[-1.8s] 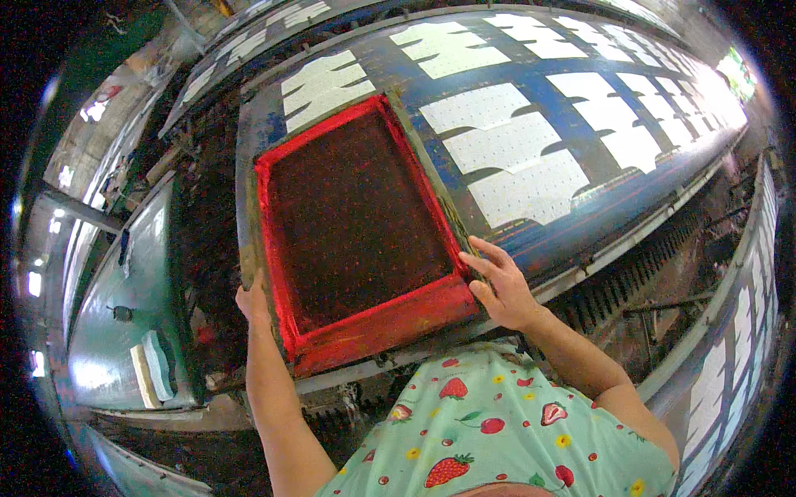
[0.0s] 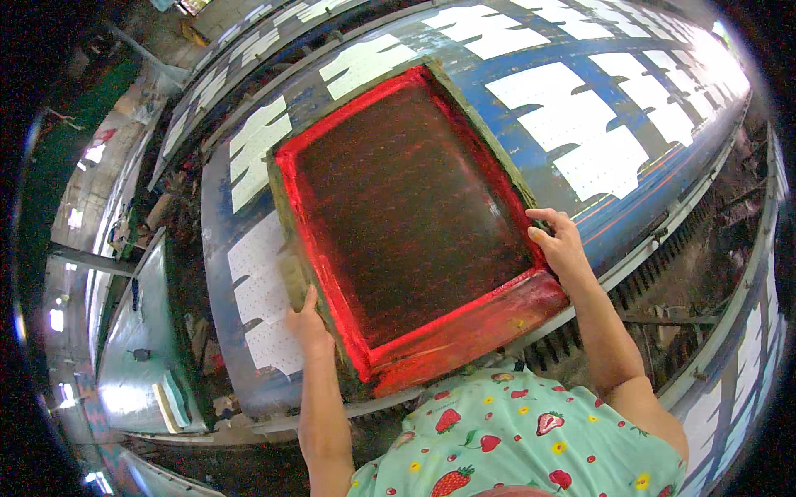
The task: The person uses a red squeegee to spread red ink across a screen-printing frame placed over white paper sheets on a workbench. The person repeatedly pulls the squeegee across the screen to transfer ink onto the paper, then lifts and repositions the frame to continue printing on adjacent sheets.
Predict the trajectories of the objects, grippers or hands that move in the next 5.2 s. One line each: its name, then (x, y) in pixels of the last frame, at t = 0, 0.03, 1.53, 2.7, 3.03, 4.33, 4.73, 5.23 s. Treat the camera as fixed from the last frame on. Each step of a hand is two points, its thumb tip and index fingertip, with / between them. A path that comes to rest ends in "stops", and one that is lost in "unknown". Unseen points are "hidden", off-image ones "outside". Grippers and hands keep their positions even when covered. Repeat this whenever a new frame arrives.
red-inked screen-printing frame: (410, 224) (413, 222) (398, 228) (393, 218) (406, 217) (423, 208) (427, 214) (431, 208)
red squeegee: (470, 335) (470, 335) (482, 315) (380, 114) (391, 113) (482, 311) stops
left hand: (309, 287)/(301, 283) (313, 285)/(304, 281) (330, 260)/(320, 260) (324, 283)/(319, 282) (324, 277)/(322, 279) (341, 264)/(324, 275) (333, 267)/(321, 276) (331, 271)/(325, 275)
right hand: (529, 232)/(528, 213) (534, 230)/(533, 211) (495, 316)/(468, 308) (376, 106)/(365, 109) (388, 114)/(379, 113) (509, 350)/(483, 329) (571, 247)/(568, 216) (555, 233)/(550, 213)

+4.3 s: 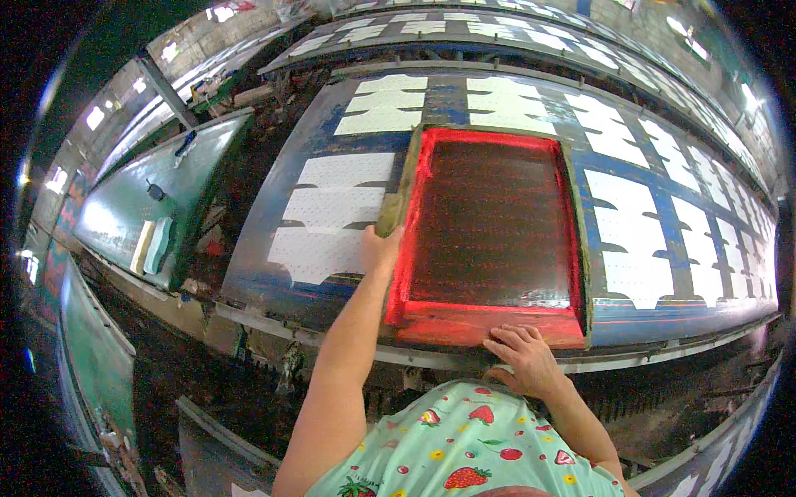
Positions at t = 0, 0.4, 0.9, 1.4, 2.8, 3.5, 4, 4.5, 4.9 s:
red-inked screen-printing frame: (489, 230) (494, 233) (498, 230) (511, 227) (615, 246) (632, 246) (632, 248) (626, 247) (622, 243)
red squeegee: (491, 329) (491, 334) (491, 334) (491, 334) (491, 334) (651, 320) (648, 301) (620, 201) (607, 164)
left hand: (401, 229)/(379, 230) (394, 227)/(376, 229) (392, 228)/(381, 229) (385, 222)/(378, 220) (564, 243)/(550, 239) (573, 236)/(553, 230) (571, 240)/(557, 226) (564, 248)/(550, 233) (561, 253)/(548, 238)
right hand: (495, 372)/(488, 340) (582, 322)/(593, 296) (576, 305)/(580, 289) (590, 295)/(592, 280) (668, 330)/(674, 309) (656, 326)/(646, 316) (648, 308)/(640, 294) (624, 204)/(615, 192) (610, 161)/(604, 157)

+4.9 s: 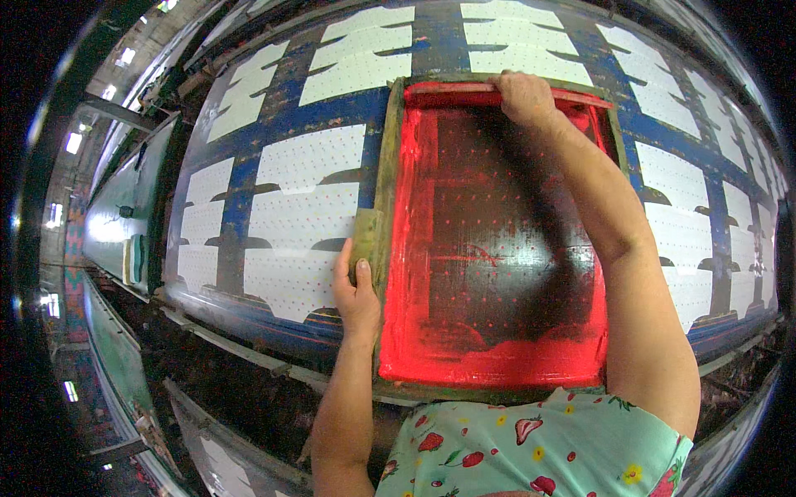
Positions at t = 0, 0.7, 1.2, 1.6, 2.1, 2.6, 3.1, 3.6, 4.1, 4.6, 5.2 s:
red-inked screen-printing frame: (500, 230) (503, 246) (509, 255) (513, 253) (546, 276) (532, 249) (550, 258) (648, 250) (688, 255) (680, 257) (679, 262)
red squeegee: (507, 94) (517, 148) (512, 340) (503, 374) (519, 392) (519, 392) (519, 392) (519, 392) (519, 392) (519, 392) (674, 352)
left hand: (363, 262)/(350, 240) (362, 253)/(351, 233) (388, 241)/(359, 223) (383, 235)/(355, 215) (363, 232)/(350, 234) (361, 238)/(358, 239) (359, 239)/(355, 232) (512, 235)/(498, 224) (610, 258)/(599, 249) (586, 247)/(584, 252) unknown
right hand: (504, 91)/(496, 86) (513, 155)/(510, 146) (512, 350)/(501, 334) (467, 407)/(484, 369) (607, 386)/(622, 369) (603, 338)/(609, 315) (611, 348)/(618, 326) (687, 314)/(690, 302) (711, 318)/(714, 306) (703, 348)/(714, 330) (683, 359)/(678, 345)

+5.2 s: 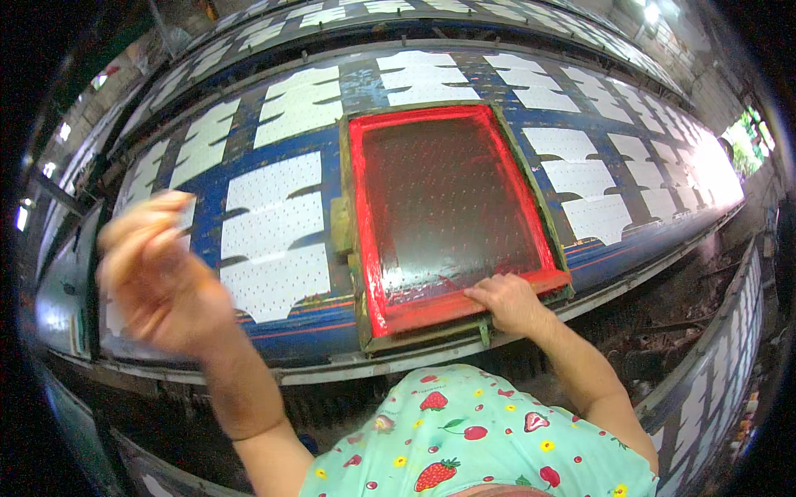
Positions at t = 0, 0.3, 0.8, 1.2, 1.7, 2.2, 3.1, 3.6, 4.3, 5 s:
red-inked screen-printing frame: (448, 214) (448, 214) (448, 214) (448, 214) (441, 213) (441, 204) (446, 217) (446, 217) (521, 183) (578, 195)
red squeegee: (478, 302) (477, 307) (473, 317) (471, 296) (446, 175) (426, 113) (471, 246) (488, 313) (632, 258) (632, 258)
right hand: (494, 304)/(474, 292) (501, 308)/(483, 297) (503, 315)/(483, 299) (490, 300)/(470, 284) (442, 180)/(435, 175) (428, 119)/(418, 113) (476, 255)/(462, 248) (488, 325)/(490, 299) (594, 234)/(594, 226) (640, 234)/(638, 229)

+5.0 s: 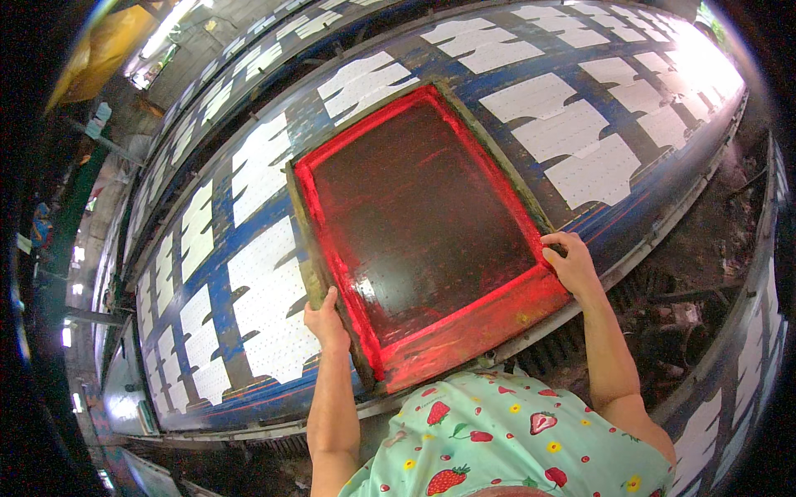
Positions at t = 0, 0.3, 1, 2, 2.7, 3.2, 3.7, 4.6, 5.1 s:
red squeegee: (478, 332) (478, 332) (471, 321) (394, 174) (374, 137) (428, 243) (472, 325) (483, 330) (483, 330)
left hand: (333, 288)/(324, 287) (337, 288)/(327, 289) (325, 283)/(318, 275) (320, 303)/(316, 293) (317, 304)/(318, 295) (321, 291)/(315, 284) (338, 278)/(318, 282) (326, 290)/(321, 294) (324, 290)/(321, 290)
right hand: (546, 251)/(545, 240) (531, 289)/(529, 262) (493, 318)/(473, 310) (399, 178)/(390, 176) (380, 137)/(372, 136) (441, 241)/(426, 239) (472, 341)/(465, 320) (538, 241)/(532, 223) (543, 230)/(537, 216)

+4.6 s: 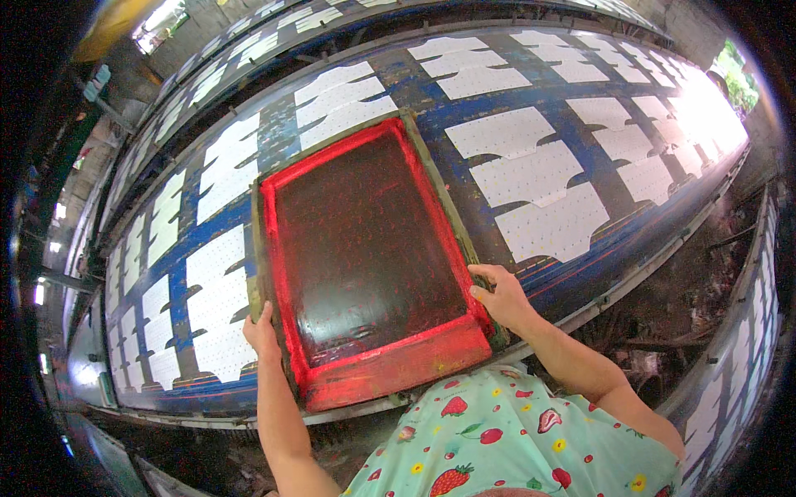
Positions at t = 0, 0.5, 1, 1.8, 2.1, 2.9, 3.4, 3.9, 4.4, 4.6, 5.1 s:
red-inked screen-printing frame: (363, 257) (366, 257) (457, 219) (532, 192) (530, 197) (533, 200) (533, 200) (517, 205) stops
red squeegee: (398, 370) (398, 370) (398, 370) (398, 370) (398, 370) (589, 272) (580, 263) (508, 148) (476, 105) (476, 105) (530, 176)
left hand: (268, 303)/(264, 305) (265, 303)/(264, 302) (338, 260)/(329, 257) (443, 234)/(431, 236) (449, 233)/(434, 236) outside outside/(558, 486) (423, 251)/(417, 249) (425, 249)/(441, 258) (425, 246)/(442, 257) (428, 231)/(434, 248)
right hand: (472, 290)/(472, 270) (474, 284)/(472, 268) (561, 227)/(558, 218) (619, 215)/(617, 202) (608, 295)/(595, 277) (602, 274)/(581, 266) (588, 262)/(573, 251) (520, 148)/(506, 143) (490, 102)/(473, 99) (490, 103)/(474, 101) (541, 176)/(526, 172)

